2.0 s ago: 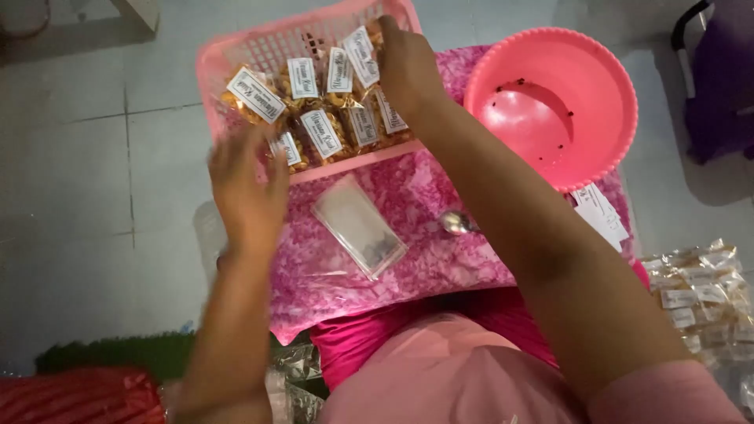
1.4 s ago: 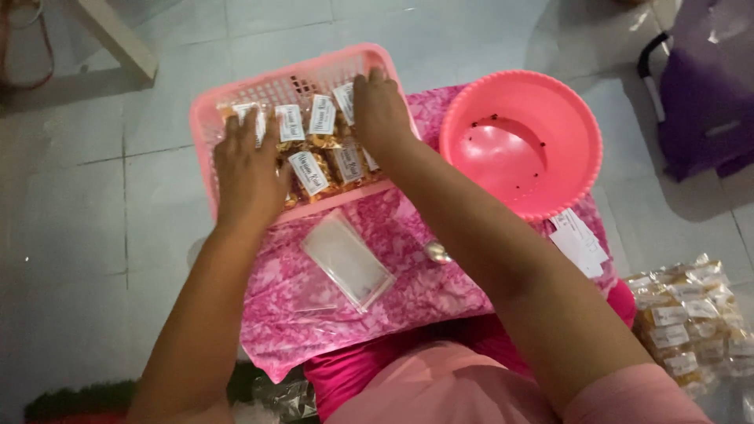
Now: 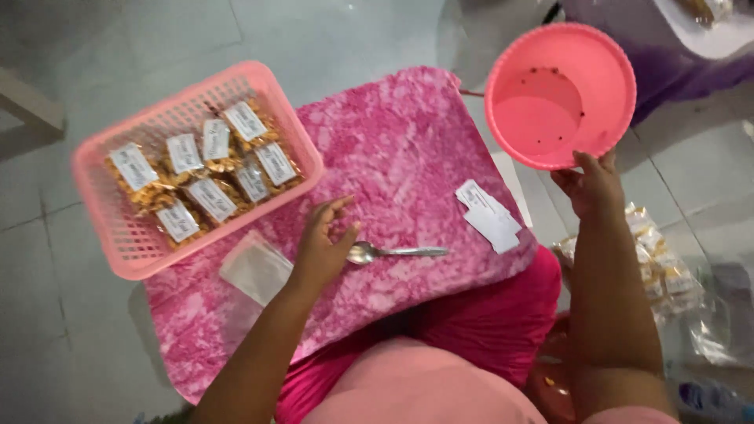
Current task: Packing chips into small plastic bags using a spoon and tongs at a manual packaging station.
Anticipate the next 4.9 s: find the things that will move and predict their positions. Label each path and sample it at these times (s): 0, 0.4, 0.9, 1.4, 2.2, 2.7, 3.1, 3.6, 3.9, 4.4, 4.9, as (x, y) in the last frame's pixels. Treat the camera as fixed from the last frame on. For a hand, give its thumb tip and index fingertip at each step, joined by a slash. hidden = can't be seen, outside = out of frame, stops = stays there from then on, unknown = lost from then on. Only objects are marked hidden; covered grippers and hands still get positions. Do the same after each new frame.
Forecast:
pink plastic bowl: (560, 97) (534, 182) (522, 197) stops
metal spoon: (395, 252) (395, 252) (395, 252) (387, 254) (474, 205) (536, 215) (495, 197) stops
stack of white paper labels: (489, 216) (489, 216) (489, 216) (489, 216) (489, 216) (489, 216) (475, 222) (471, 225) (476, 230) (472, 235) (462, 217)
pink perforated basket: (198, 170) (198, 170) (198, 170) (190, 164) (177, 182) (185, 180) stops
left hand: (358, 229)/(353, 200) (360, 246)/(360, 220) (203, 291)/(202, 281) (133, 256)/(133, 258) (128, 281)/(109, 267) (177, 308)/(120, 299) (391, 275)/(382, 253) (433, 267)/(436, 244) (435, 263)/(432, 244) (458, 271)/(460, 258) (438, 258)/(441, 242)
right hand: (580, 158)/(593, 133) (548, 220)/(561, 218) (566, 220)/(589, 198) (412, 265)/(407, 254) (502, 226)/(496, 217) (548, 221)/(550, 219) (478, 221)/(491, 200) (470, 233)/(490, 210) (472, 236)/(488, 210) (471, 251)/(486, 225) (477, 231)/(481, 209)

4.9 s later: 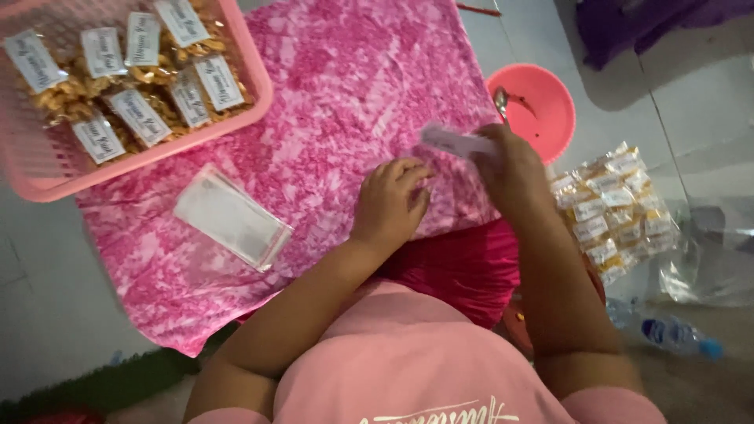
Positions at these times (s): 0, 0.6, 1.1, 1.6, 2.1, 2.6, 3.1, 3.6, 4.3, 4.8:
stack of white paper labels: (457, 144) (398, 170) (396, 175) (392, 179) (389, 176) (389, 174) (395, 170) (405, 168) (444, 161) (446, 170)
left hand: (427, 192)/(431, 175) (392, 161)/(396, 162) (391, 157)/(389, 167) (379, 168)/(388, 168) (375, 166)/(386, 168) (374, 164)/(384, 163) (386, 154)/(391, 159) (388, 149)/(397, 177) (427, 161)/(449, 144) (443, 177)/(437, 142)
right hand: (472, 164)/(479, 138) (416, 169)/(423, 168) (422, 151)/(430, 146) (466, 85)/(454, 71) (473, 101)/(472, 72) (477, 109)/(478, 79) (417, 131)/(420, 121) (422, 165)/(428, 146) (446, 184)/(460, 160) (451, 188)/(452, 169)

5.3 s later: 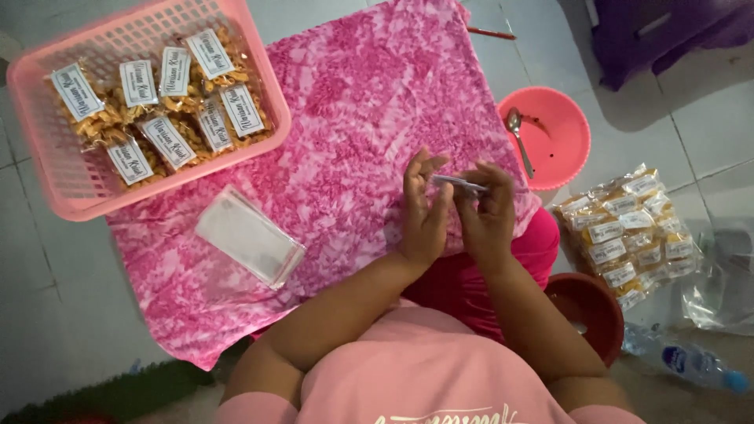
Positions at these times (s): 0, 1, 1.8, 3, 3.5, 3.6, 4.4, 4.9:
stack of white paper labels: (458, 184) (477, 168) (443, 192) (457, 196) (481, 186) (481, 186) (478, 170) (490, 182)
left hand: (448, 186)/(424, 148) (442, 182)/(430, 143) (449, 194)/(458, 186) (443, 190)/(453, 178) (449, 187)/(455, 157) (478, 252)/(487, 249) (346, 228)/(342, 216) (196, 79)/(191, 63)
right hand: (455, 191)/(481, 167) (460, 177)/(475, 153) (439, 238)/(425, 177) (472, 202)/(468, 187) (485, 196)/(491, 164) (482, 190)/(489, 171) (480, 176)/(482, 154) (489, 186)/(494, 164)

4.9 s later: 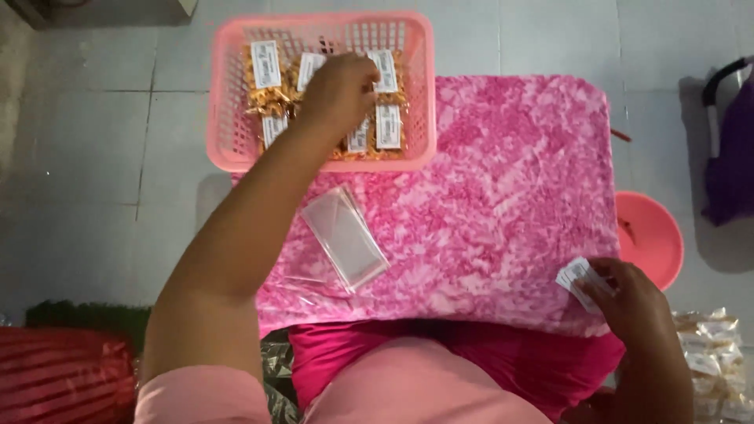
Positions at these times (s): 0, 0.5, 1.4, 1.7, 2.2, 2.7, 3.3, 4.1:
labeled bag of chips: (266, 71) (273, 64) (268, 70) (268, 70) (266, 68) (259, 64) (285, 70) (279, 96)
labeled bag of chips: (349, 79) (349, 79) (346, 72) (336, 68) (334, 74) stops
labeled bag of chips: (357, 135) (357, 135) (357, 135) (357, 135) (357, 135) (353, 132) (349, 130) (338, 142)
left hand: (370, 96)/(373, 83) (282, 71)/(275, 45) (314, 105)/(317, 99) (307, 98)/(313, 91) (280, 109)/(272, 73) (264, 118)/(273, 108) (291, 81)/(270, 23) (325, 116)/(268, 45)
right hand: (583, 288)/(593, 268) (563, 256)/(571, 232) (356, 114)/(346, 112) (346, 107)/(349, 119) (385, 101)/(374, 75) (344, 140)/(330, 132) (365, 136)/(348, 129) (297, 92)/(293, 30)

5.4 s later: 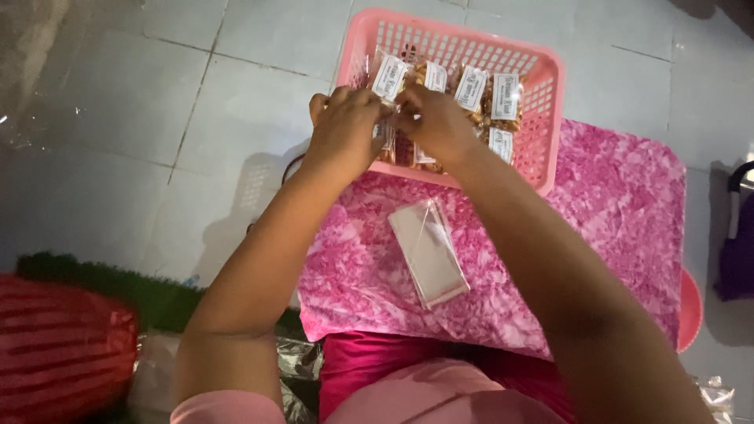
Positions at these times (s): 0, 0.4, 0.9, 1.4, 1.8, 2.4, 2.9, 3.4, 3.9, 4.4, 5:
labeled bag of chips: (388, 80) (397, 69) (397, 69) (397, 69) (397, 69) (397, 69) (397, 69) (397, 69) (397, 69) (397, 69) (400, 55)
labeled bag of chips: (505, 99) (505, 99) (505, 99) (502, 97) (493, 95) (496, 91) (496, 90) (519, 89) stops
labeled bag of chips: (381, 139) (389, 127) (394, 128) (401, 121) (409, 113) stops
labeled bag of chips: (422, 153) (422, 137) (421, 136) (427, 143) hidden hidden hidden hidden hidden hidden (440, 130)
labeled bag of chips: hidden hidden (464, 151) (464, 149) (464, 149) (458, 142) (449, 144) (449, 144) (462, 141) (496, 140) (496, 140)
labeled bag of chips: (500, 146) (500, 146) (500, 146) (500, 146) (500, 146) (490, 150) (477, 157) (485, 156) (495, 155) (511, 153) (548, 147)
left hand: (381, 140)/(384, 121) (379, 143)/(386, 113) (383, 139)/(388, 116) (425, 137)/(437, 117) (439, 138)/(459, 126) (434, 150)/(444, 138) (438, 142)/(452, 123) (437, 142)/(438, 127) (438, 138)/(440, 124) (440, 129)/(453, 101) (402, 107)/(413, 93)
right hand: (398, 121)/(399, 106) (433, 155)/(431, 127) (455, 127)/(444, 114) (498, 105)/(491, 79) (503, 122)/(492, 102) (485, 159)/(480, 140) (484, 132)/(485, 110) (480, 144)/(473, 138) (457, 154)/(446, 147) (495, 132)/(495, 118) (483, 125)/(472, 115)

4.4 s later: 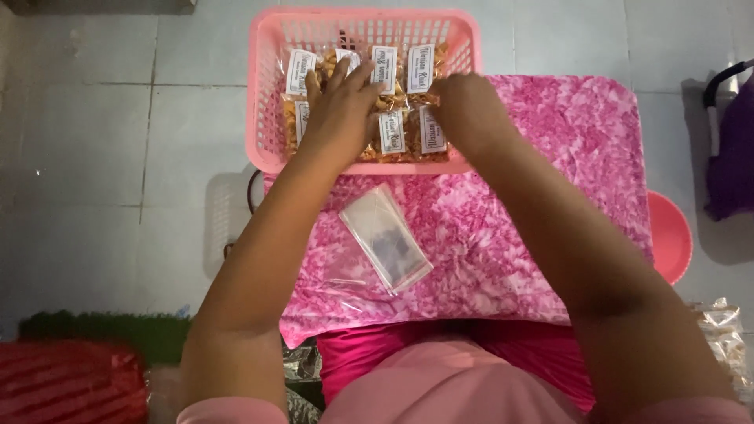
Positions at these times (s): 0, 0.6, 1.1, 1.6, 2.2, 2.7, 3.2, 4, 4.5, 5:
pink perforated basket: (365, 91) (365, 91) (365, 91) (365, 91) (346, 79) (357, 79) stops
labeled bag of chips: (300, 73) (298, 56) (302, 68) (302, 70) (283, 60) stops
labeled bag of chips: (422, 69) (422, 69) (422, 69) (422, 69) (422, 69) (422, 69) (422, 69) (422, 69) (422, 69) (411, 55)
labeled bag of chips: (392, 133) (392, 133) (392, 133) (392, 133) (392, 133) (392, 133) (392, 133) (378, 126) stops
labeled bag of chips: (432, 130) (424, 126) (424, 126) (424, 126) (424, 126) (424, 126) hidden hidden (421, 121) (418, 140)
left hand: (374, 117)/(382, 85) (330, 104)/(338, 87) (295, 96)/(307, 79) (313, 109)/(314, 85) (254, 103)/(226, 49) (247, 113)/(238, 57) (253, 115)/(235, 62) (347, 120)/(354, 108) (369, 130)/(364, 124) (375, 131)/(367, 130)
right hand: (433, 106)/(431, 92) (415, 103)/(401, 96) (395, 105)/(376, 93) (383, 112)/(342, 91) (369, 175)/(364, 147) (343, 131)/(356, 127) (373, 103)/(364, 115) (391, 127)/(383, 113) (434, 117)/(438, 114) (405, 102)/(388, 76)

